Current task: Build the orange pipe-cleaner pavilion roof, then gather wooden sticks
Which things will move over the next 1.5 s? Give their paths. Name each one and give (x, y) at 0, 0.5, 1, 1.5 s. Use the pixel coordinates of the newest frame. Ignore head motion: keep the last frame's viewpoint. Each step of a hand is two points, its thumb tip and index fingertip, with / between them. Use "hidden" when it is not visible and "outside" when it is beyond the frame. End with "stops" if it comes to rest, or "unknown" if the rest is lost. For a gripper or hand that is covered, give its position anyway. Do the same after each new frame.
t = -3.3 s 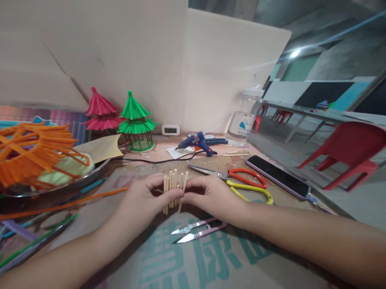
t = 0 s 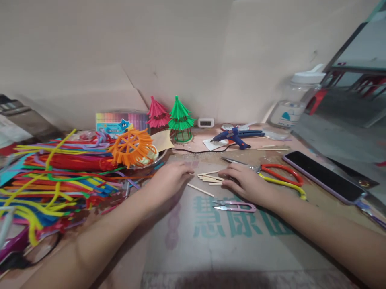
left hand: (191, 174)/(195, 175) (192, 181)/(193, 182) (180, 162)/(183, 161) (189, 170)/(189, 171)

